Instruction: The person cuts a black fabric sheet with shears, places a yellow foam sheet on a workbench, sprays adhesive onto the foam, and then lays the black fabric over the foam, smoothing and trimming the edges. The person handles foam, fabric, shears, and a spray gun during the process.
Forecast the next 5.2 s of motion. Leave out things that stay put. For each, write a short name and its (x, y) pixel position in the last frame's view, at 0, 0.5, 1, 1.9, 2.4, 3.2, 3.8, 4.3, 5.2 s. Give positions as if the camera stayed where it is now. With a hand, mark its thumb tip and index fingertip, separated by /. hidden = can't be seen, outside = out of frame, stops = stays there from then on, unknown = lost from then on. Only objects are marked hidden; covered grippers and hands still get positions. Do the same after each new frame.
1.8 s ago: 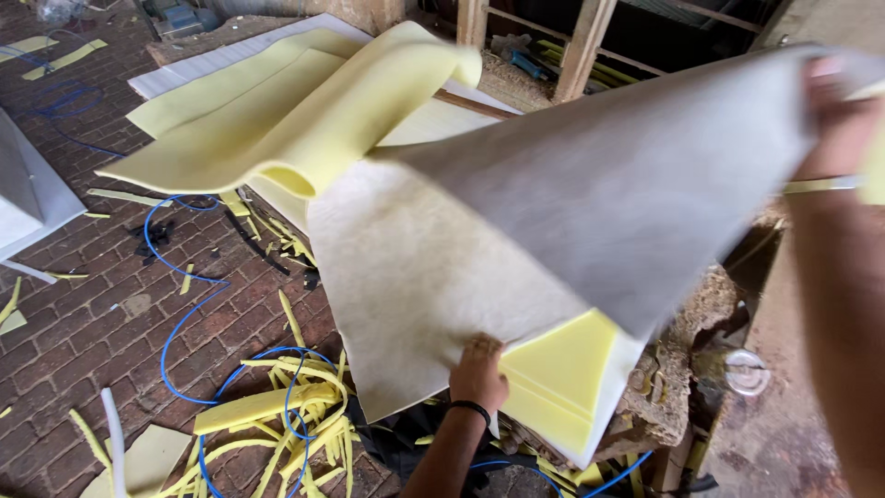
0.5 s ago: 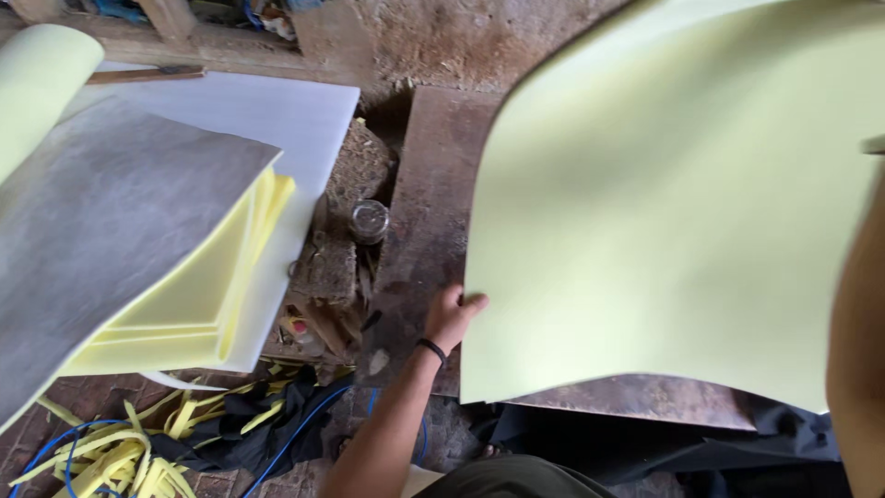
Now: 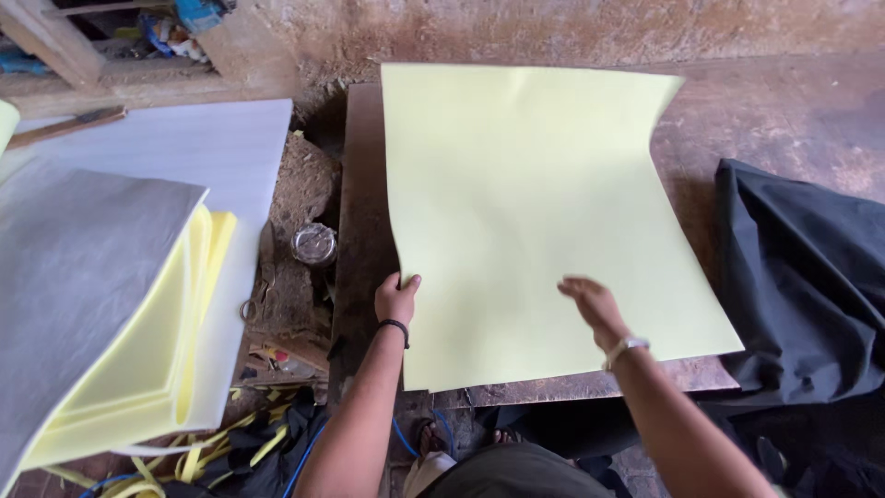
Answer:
yellow foam sheet with grey backing: (539, 228) (541, 217) (541, 229) (532, 233) (522, 243) (553, 224) (556, 223) (565, 221) (560, 227)
black fabric sheet: (809, 277) (809, 277) (809, 277) (809, 277) (809, 277) outside (878, 255) stops
left hand: (418, 276)/(412, 277) (425, 332)/(429, 327) (409, 329)/(409, 323) (384, 359)/(388, 358) (442, 364)/(440, 335) (598, 360)/(585, 324) (591, 365)/(581, 333) (572, 379)/(570, 342) (551, 378)/(548, 340)
right hand: (559, 286)/(562, 280) (621, 326)/(626, 335) (612, 336)/(612, 346) (489, 389)/(486, 390) (595, 379)/(594, 376) (784, 299)/(798, 299) (676, 312)/(695, 284) (690, 297)/(697, 296) (690, 308)/(703, 294)

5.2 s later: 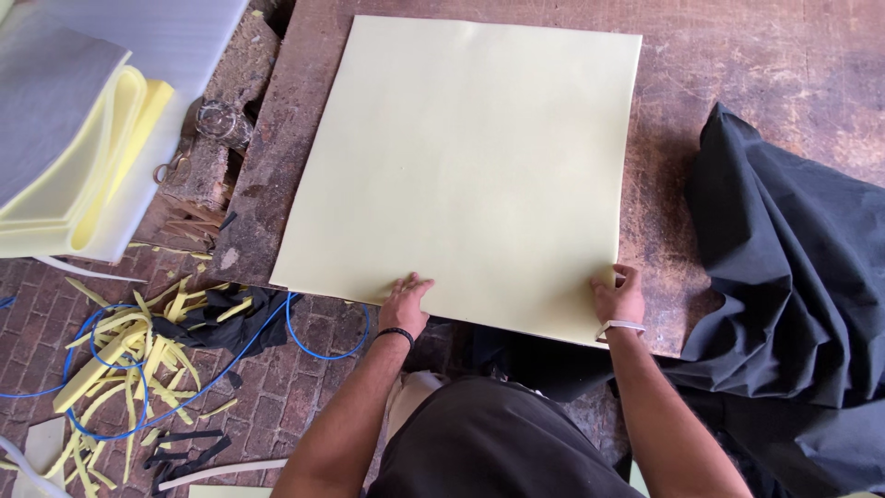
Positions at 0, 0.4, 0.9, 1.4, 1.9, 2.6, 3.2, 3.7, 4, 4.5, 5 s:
yellow foam sheet with grey backing: (467, 166) (468, 163) (464, 162) (464, 164) (465, 165) (465, 165) (465, 168) (464, 170) (461, 174) (449, 147) (449, 147)
left hand: (421, 315)/(430, 280) (422, 313)/(430, 278) (417, 311)/(430, 277) (416, 302)/(429, 279) (413, 304)/(430, 281) (413, 300)/(431, 281) (416, 309)/(432, 279) (412, 310)/(431, 283) (410, 309)/(416, 292) (327, 260)/(328, 250) (335, 257)/(342, 249)
right hand: (592, 280)/(617, 270) (594, 279)/(615, 277) (592, 282)/(614, 261) (595, 283)/(617, 261) (596, 282)/(620, 263) (596, 283)/(620, 262) (595, 284)/(620, 259) (539, 299)/(561, 267) (541, 297)/(565, 270) (426, 269)/(435, 242) (348, 253)/(357, 203)

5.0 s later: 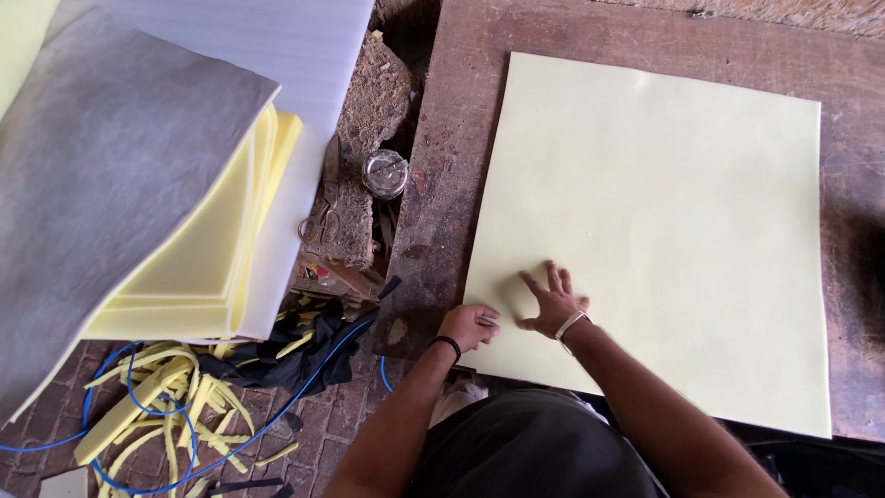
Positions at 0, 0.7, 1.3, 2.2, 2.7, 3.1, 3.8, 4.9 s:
metal spray gun: (384, 173) (384, 173) (384, 173) (384, 173) (400, 173) (385, 170) (450, 143) (627, 55)
blue air hose: (304, 387) (304, 387) (304, 387) (304, 387) (304, 387) (304, 387) (304, 387) (508, 286)
left hand: (496, 330)/(496, 319) (504, 330)/(511, 265) (495, 310)/(501, 266) (457, 289)/(452, 277) (427, 198)/(374, 159) (410, 193)/(375, 145) (477, 162)/(395, 64) (432, 341)/(433, 361)
right hand: (517, 329)/(519, 272) (525, 333)/(524, 273) (523, 333)/(518, 276) (531, 326)/(509, 269) (505, 304)/(507, 265) (508, 311)/(507, 271) (425, 243)/(469, 202) (581, 101)/(587, 109)

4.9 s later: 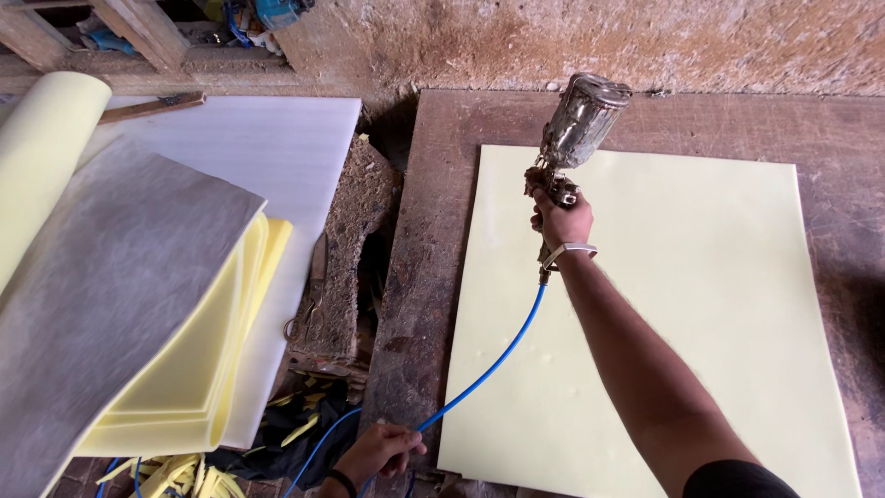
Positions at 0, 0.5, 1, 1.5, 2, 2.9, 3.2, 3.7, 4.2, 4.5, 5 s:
metal spray gun: (570, 152) (687, 142) (870, 156) outside outside outside (587, 465) (541, 355) (598, 352) (588, 407) (712, 387)
blue air hose: (491, 367) (557, 358) (636, 365) (677, 371) (680, 463) outside outside outside outside outside outside
left hand: (415, 432)/(418, 453) (459, 403)/(463, 420) (522, 397)/(522, 411) (548, 388)/(544, 404) (543, 387)/(538, 394) (457, 449)/(457, 446) (396, 450)/(397, 448) (340, 461)/(343, 463) (380, 438)/(383, 435) (410, 453)/(409, 454) (387, 445)/(389, 455)
right hand: (538, 190)/(545, 195) (644, 182)/(653, 184) (798, 192)/(805, 196) outside outside outside outside/(572, 497) (515, 416)/(535, 381) (575, 409)/(583, 400) (571, 472)/(581, 441) (647, 427)/(676, 399)

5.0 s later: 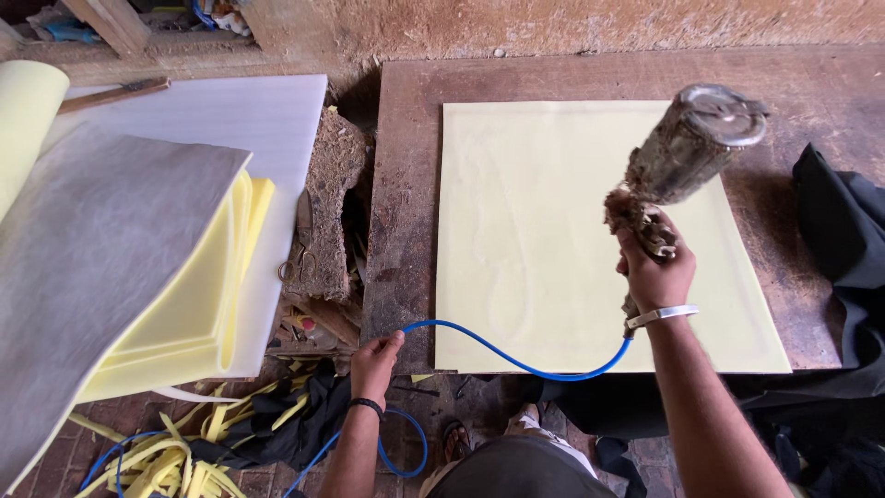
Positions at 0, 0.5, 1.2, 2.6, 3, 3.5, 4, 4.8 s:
metal spray gun: (666, 173) (679, 288) (786, 181) (858, 212) (860, 311) (875, 216) outside (640, 288)
blue air hose: (512, 360) (538, 400) (554, 349) (593, 355) (618, 407) (606, 357) (621, 383) (515, 405)
left hand: (400, 333)/(401, 346) (467, 345)/(462, 344) (453, 308)/(452, 314) (501, 293)/(496, 297) (555, 310)/(551, 312) (513, 293)/(507, 297) (534, 304)/(528, 307) (454, 342)/(452, 341)
right hand: (623, 230)/(641, 208) (653, 344)/(655, 331) (717, 234)/(742, 211) (780, 249)/(801, 233) (804, 351)/(825, 339) (799, 254)/(816, 239) (828, 296)/(842, 285) (613, 346)/(613, 331)

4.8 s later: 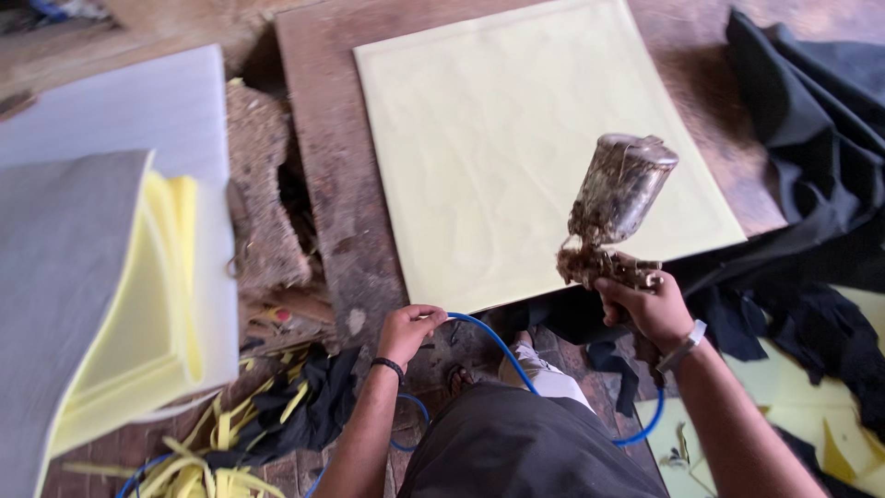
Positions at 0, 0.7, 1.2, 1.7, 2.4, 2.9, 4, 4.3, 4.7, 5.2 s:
metal spray gun: (613, 219) (613, 57) (775, 41) (758, 205) (389, 191) (276, 193) (279, 228) stops
blue air hose: (514, 360) (495, 306) (572, 271) (585, 379) (436, 382) (270, 417) (293, 359) (302, 375) stops
left hand: (442, 315)/(440, 313) (383, 314)/(385, 320) (466, 261)/(464, 267) (505, 297)/(497, 293) (310, 382)/(318, 387) (268, 462)/(277, 458) (305, 372)/(315, 374) (378, 334)/(384, 335) (514, 311)/(516, 312) (631, 274)/(629, 278)
right hand: (597, 281)/(594, 267) (576, 133)/(589, 103) (714, 104)/(733, 86) (712, 259)/(718, 249) (387, 244)/(390, 236) (281, 236)/(305, 228) (317, 276)/(316, 267) (454, 251)/(416, 267) (624, 269)/(611, 277) (754, 279)/(747, 288)

